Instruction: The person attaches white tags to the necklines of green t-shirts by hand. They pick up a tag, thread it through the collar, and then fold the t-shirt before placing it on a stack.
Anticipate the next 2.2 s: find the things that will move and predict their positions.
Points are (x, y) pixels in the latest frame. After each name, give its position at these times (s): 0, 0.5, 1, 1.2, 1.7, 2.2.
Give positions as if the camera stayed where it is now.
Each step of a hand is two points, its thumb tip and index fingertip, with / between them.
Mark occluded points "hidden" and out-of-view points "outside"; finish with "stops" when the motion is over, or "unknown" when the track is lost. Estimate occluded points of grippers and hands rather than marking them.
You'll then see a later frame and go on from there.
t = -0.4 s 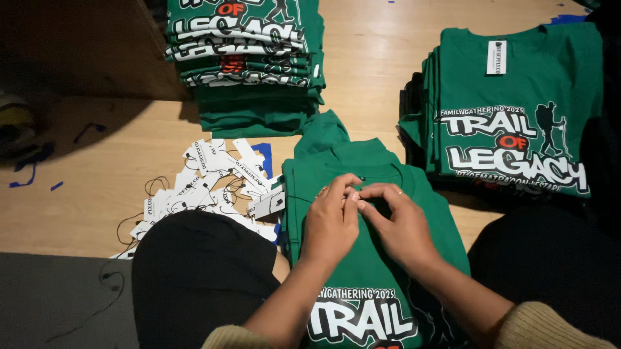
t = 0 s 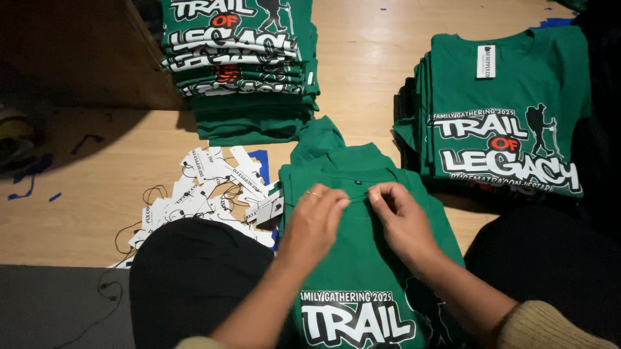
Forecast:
white hang tag with black string: (267, 208) hidden hidden hidden (286, 214) hidden
left hand: (346, 202)/(347, 200) (276, 179)/(275, 183) (261, 172)/(258, 182) (265, 168)/(275, 190) (287, 177)/(271, 213) (248, 171)/(269, 211)
right hand: (375, 197)/(371, 199) (370, 200)/(369, 205) (372, 199)/(371, 203) (377, 194)/(374, 198) (399, 187)/(394, 189) (371, 204)/(373, 202)

